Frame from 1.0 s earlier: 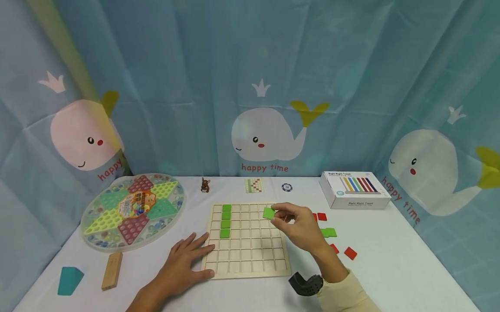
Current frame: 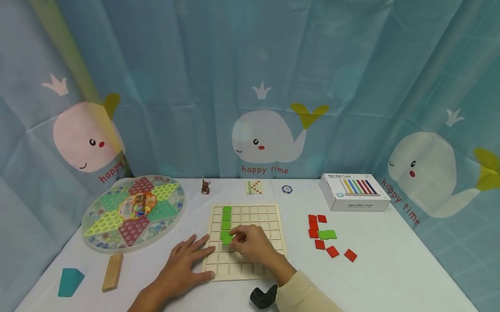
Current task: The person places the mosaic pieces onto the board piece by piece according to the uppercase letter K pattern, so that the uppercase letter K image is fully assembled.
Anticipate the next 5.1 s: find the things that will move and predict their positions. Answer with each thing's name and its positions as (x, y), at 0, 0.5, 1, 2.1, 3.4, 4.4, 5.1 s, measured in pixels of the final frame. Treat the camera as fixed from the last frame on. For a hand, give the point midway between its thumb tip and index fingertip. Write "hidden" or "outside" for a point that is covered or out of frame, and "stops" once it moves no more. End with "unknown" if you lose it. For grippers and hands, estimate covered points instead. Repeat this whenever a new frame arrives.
green square tile: (331, 234) (331, 234) (331, 234) (331, 234) (331, 234) (336, 223) (328, 216)
right hand: (224, 242) (220, 246) (220, 245) (303, 215) (331, 235) (335, 226) (325, 218)

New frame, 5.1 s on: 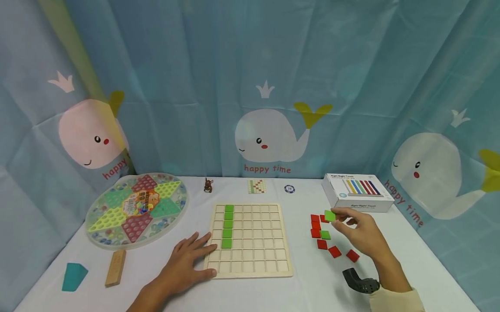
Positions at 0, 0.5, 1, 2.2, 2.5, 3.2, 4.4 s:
green square tile: (330, 216) (302, 223) (265, 230) (226, 254) stops
right hand: (327, 218) (300, 226) (260, 233) (220, 258) (221, 254) (265, 234) (327, 229)

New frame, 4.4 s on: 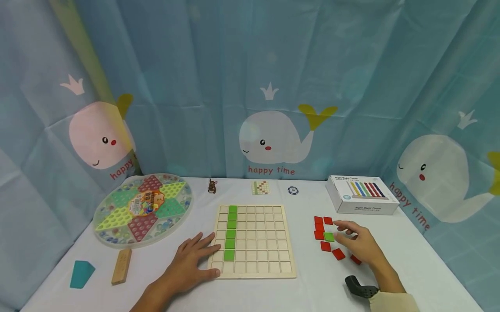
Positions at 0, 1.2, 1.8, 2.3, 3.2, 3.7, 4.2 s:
green square tile: (329, 237) (335, 228) (332, 222) (324, 223) (274, 237) (241, 255) (231, 264)
right hand: (331, 230) (335, 232) (333, 223) (324, 225) (271, 240) (238, 258) (226, 267)

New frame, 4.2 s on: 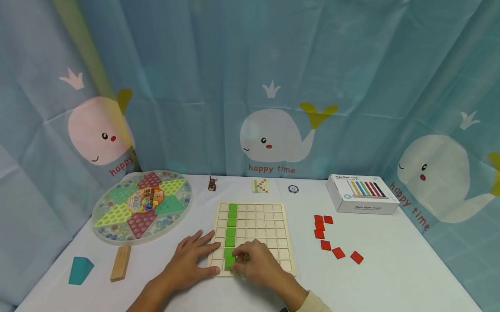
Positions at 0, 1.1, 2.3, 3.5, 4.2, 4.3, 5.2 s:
red square tile: (357, 257) (357, 257) (357, 257) (358, 241) (317, 212) (311, 209) (276, 200)
right hand: (226, 265) (251, 241) (351, 256) (351, 245) (311, 215) (305, 211) (269, 202)

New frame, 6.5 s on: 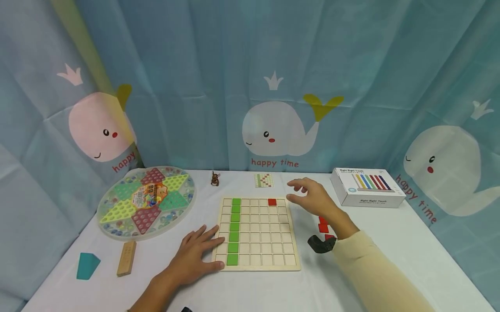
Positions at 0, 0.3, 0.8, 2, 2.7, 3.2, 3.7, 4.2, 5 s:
red square tile: (344, 247) (344, 247) (344, 247) (343, 245) (341, 226) (323, 207) (298, 198) (278, 199) (266, 209)
right hand: (283, 192) (305, 196) (331, 218) (340, 248) (339, 230) (322, 211) (296, 200) (274, 202) (262, 210)

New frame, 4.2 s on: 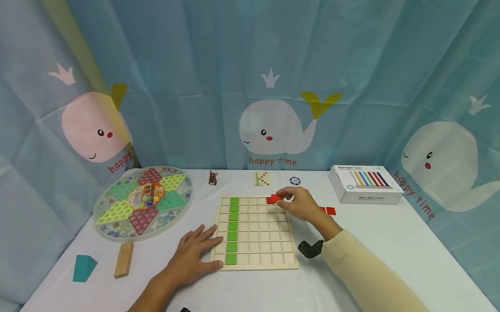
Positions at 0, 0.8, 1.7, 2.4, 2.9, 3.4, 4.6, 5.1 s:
red square tile: (277, 198) (264, 208) stops
red square tile: (329, 237) (329, 237) (329, 237) (329, 237) (329, 237) (329, 237) (331, 226) (318, 211)
right hand: (272, 200) (261, 209) (265, 201) (308, 203) (325, 218) (330, 231) (330, 230) (317, 216)

